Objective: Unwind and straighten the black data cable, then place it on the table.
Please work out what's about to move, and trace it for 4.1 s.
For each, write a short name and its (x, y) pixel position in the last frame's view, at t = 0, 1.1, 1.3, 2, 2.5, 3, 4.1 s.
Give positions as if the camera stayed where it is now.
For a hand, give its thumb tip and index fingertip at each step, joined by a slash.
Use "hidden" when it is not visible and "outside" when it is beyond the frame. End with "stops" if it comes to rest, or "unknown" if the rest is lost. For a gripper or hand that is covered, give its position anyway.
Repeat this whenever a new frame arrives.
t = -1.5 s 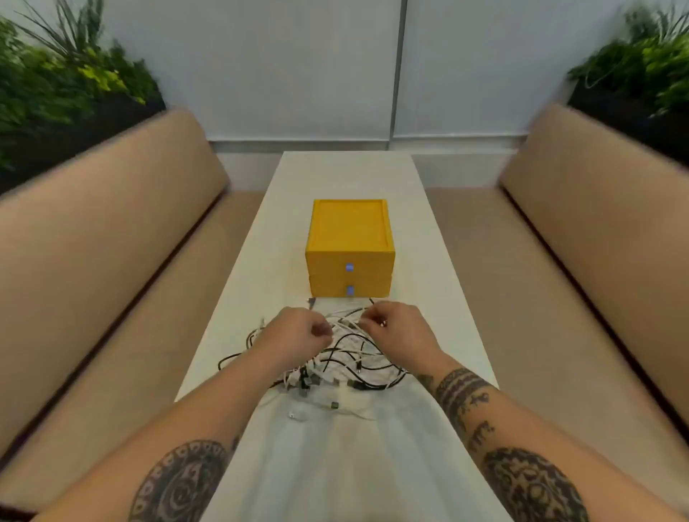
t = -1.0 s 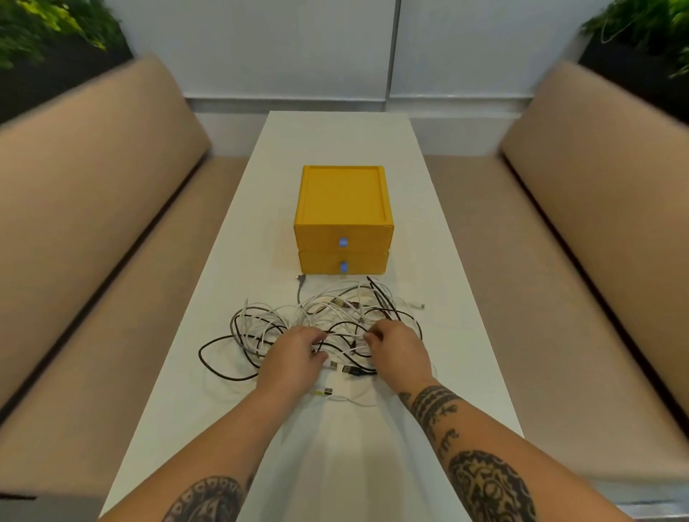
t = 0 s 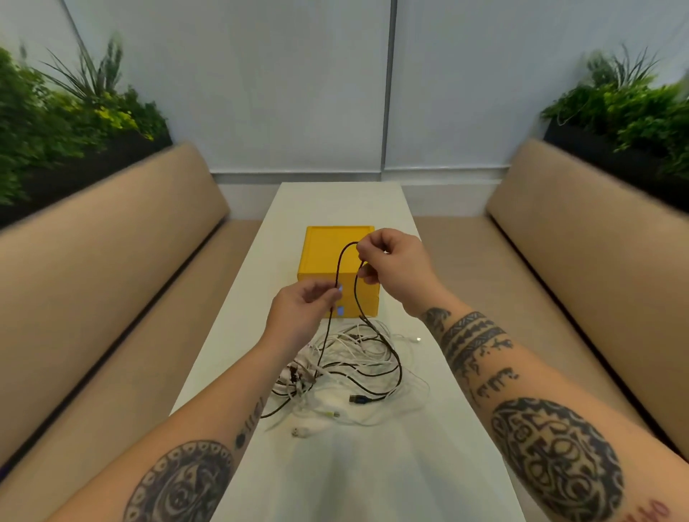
thin black cable: (349, 244) (295, 253) (314, 256) (349, 251) (353, 234) (419, 267) (419, 288)
black USB cable: (397, 377) (397, 377) (397, 377) (397, 377) (397, 377) (365, 348) (390, 362)
tangled bunch of mostly white cables: (336, 366) (336, 366) (336, 366) (336, 366) (303, 371) (307, 345) (330, 369)
left hand: (339, 289)/(340, 286) (306, 290)/(314, 289) (329, 293)/(337, 301) (348, 290)/(348, 293) (291, 397)/(297, 368) (270, 333)/(279, 332) (394, 312)/(399, 316)
right hand: (361, 244)/(360, 252) (358, 297)/(352, 297) (358, 281)/(350, 279) (334, 327)/(330, 339) (349, 306)/(340, 321) (414, 284)/(398, 286) (444, 241)/(428, 241)

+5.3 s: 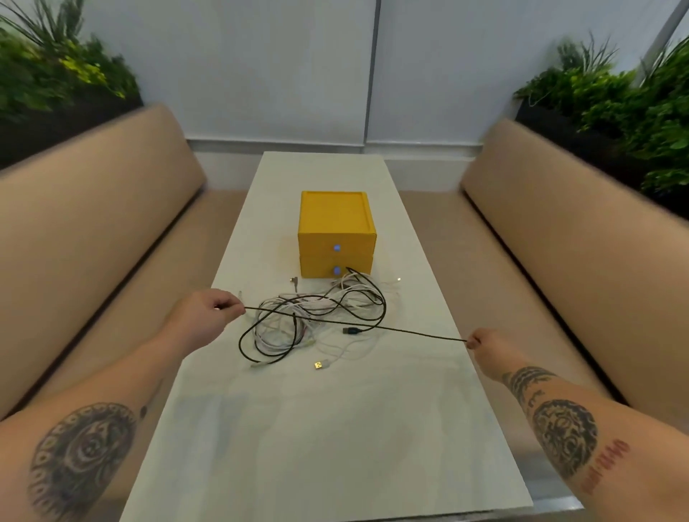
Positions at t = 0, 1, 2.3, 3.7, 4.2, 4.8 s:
thin black cable: (361, 326) (286, 381) (307, 415) (359, 388) stops
black USB cable: (383, 305) (383, 305) (383, 305) (383, 305) (367, 303) (369, 283)
tangled bunch of mostly white cables: (301, 317) (301, 317) (301, 317) (314, 304) (321, 299) (331, 292)
left hand: (242, 308)/(244, 315) (208, 374)/(212, 381) (217, 425)/(218, 411) (309, 320)/(301, 309) (330, 286)/(330, 284) (354, 254)/(351, 241)
right hand: (480, 348)/(471, 352) (376, 370)/(365, 375) (369, 408)/(360, 403) (354, 336)/(353, 340) (348, 242)/(350, 248) (373, 188)/(369, 192)

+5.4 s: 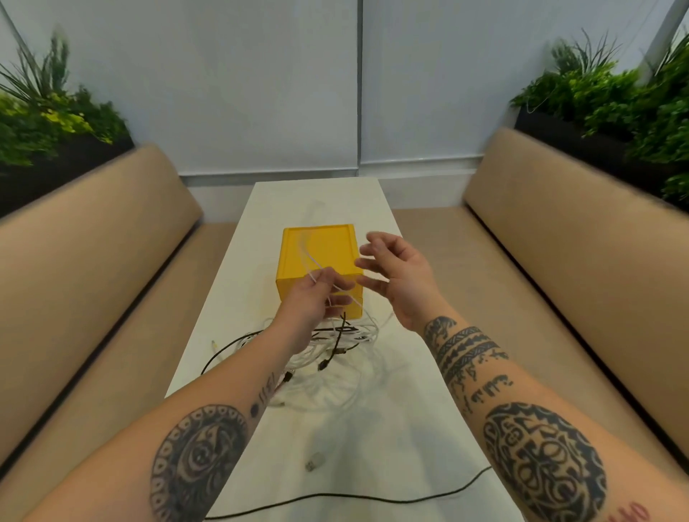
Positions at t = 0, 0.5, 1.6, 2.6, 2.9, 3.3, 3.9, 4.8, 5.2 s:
black USB cable: (341, 332) (325, 319) (318, 312) (346, 300) (337, 336) (337, 341) (329, 352) (343, 303) (342, 300)
tangled bunch of mostly white cables: (318, 347) (305, 332) (305, 331) (298, 323) (298, 339) (300, 346) (302, 353) (295, 341) (284, 339)
left hand: (330, 269)/(344, 284) (289, 247)/(307, 258) (315, 260)/(308, 258) (311, 306)/(307, 328) (326, 305)/(324, 299) (336, 309)/(329, 290) (339, 283)/(347, 279) (302, 318)/(302, 313) (342, 335)/(318, 302)
right hand: (372, 242)/(366, 242) (357, 332)/(351, 343) (355, 284)/(355, 299) (443, 197)/(432, 199) (427, 264)/(421, 273) (401, 289)/(394, 286) (330, 326)/(343, 314) (362, 306)/(361, 323) (363, 305)/(360, 321)

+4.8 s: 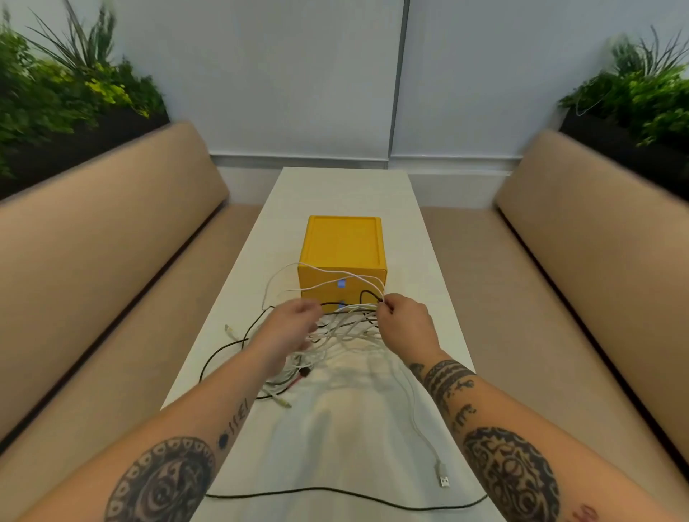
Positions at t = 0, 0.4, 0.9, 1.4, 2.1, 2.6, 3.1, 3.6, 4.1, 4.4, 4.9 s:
black USB cable: (364, 298) (364, 295) (356, 288) (364, 311) (364, 303) (393, 302) (389, 300) (401, 272) (387, 309) (384, 331) (394, 331)
tangled bunch of mostly white cables: (318, 334) (309, 331) (328, 312) (321, 330) (320, 353) (349, 365) (349, 365) (349, 365) (349, 365) (329, 366) (330, 363)
left hand: (322, 309)/(322, 304) (361, 330)/(339, 294) (312, 275)/(310, 295) (325, 293)/(321, 313) (331, 327)/(327, 341) (356, 382)/(350, 350) (385, 296)/(376, 272) (392, 274)/(396, 279) (394, 285)/(385, 277) (361, 355)/(351, 351) (349, 338)/(350, 346)
right hand: (385, 303)/(382, 320) (386, 303)/(381, 318) (436, 284)/(422, 284) (437, 357)/(437, 365) (390, 311)/(387, 312) (411, 239)/(401, 239) (421, 236)/(411, 242) (460, 318)/(454, 319) (395, 281)/(392, 291) (410, 290)/(404, 298) (436, 305)/(428, 310)

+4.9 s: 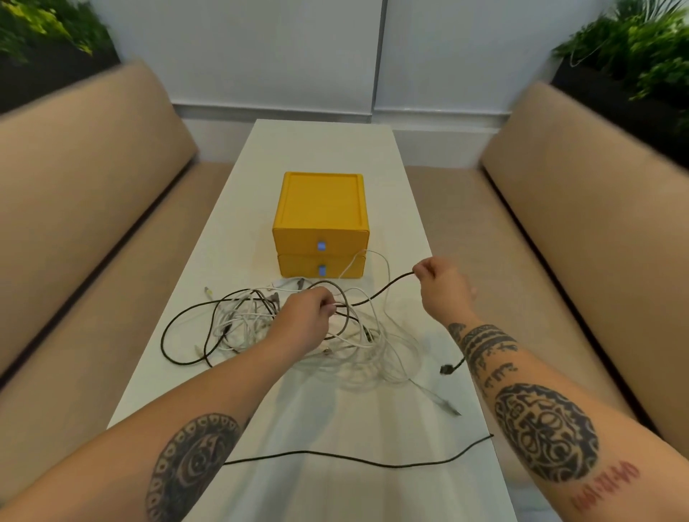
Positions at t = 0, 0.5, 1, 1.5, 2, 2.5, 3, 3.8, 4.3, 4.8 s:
black USB cable: (377, 295) (394, 295) (356, 285) (341, 280) (369, 254) (356, 186) (360, 138) (434, 197) (361, 237) (378, 192)
left hand: (329, 303)/(331, 311) (328, 300)/(334, 308) (312, 278)/(316, 289) (303, 275)/(312, 278) (350, 239)/(353, 249) (303, 157)/(313, 165) (296, 82)/(309, 90) (329, 273)/(329, 280) (335, 236)/(341, 238) (298, 273)/(306, 276)
right hand: (421, 268)/(413, 273) (342, 308)/(352, 304) (375, 296)/(374, 288) (362, 289)/(361, 288) (355, 260)/(350, 246) (339, 291)/(349, 262) (333, 248)/(328, 256) (425, 187)/(405, 192) (341, 250)/(350, 270) (376, 196)/(370, 213)

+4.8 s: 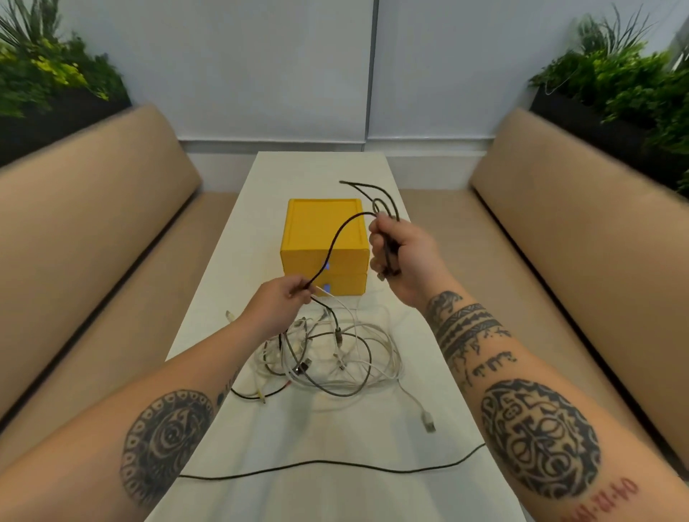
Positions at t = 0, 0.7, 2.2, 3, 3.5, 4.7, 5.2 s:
black USB cable: (377, 213) (384, 233) (332, 257) (318, 248) (293, 253) (276, 352) (273, 441)
left hand: (306, 289)/(314, 292) (311, 237)/(318, 234) (290, 244)/(300, 255) (232, 237)/(242, 252) (228, 236)/(221, 254) (116, 344)/(113, 366) (117, 445)/(116, 452)
right hand: (376, 217)/(372, 231) (375, 286)/(375, 297) (346, 251)/(359, 263) (360, 243)/(365, 263) (340, 255)/(345, 275) (429, 355)/(428, 367) (408, 446)/(398, 442)

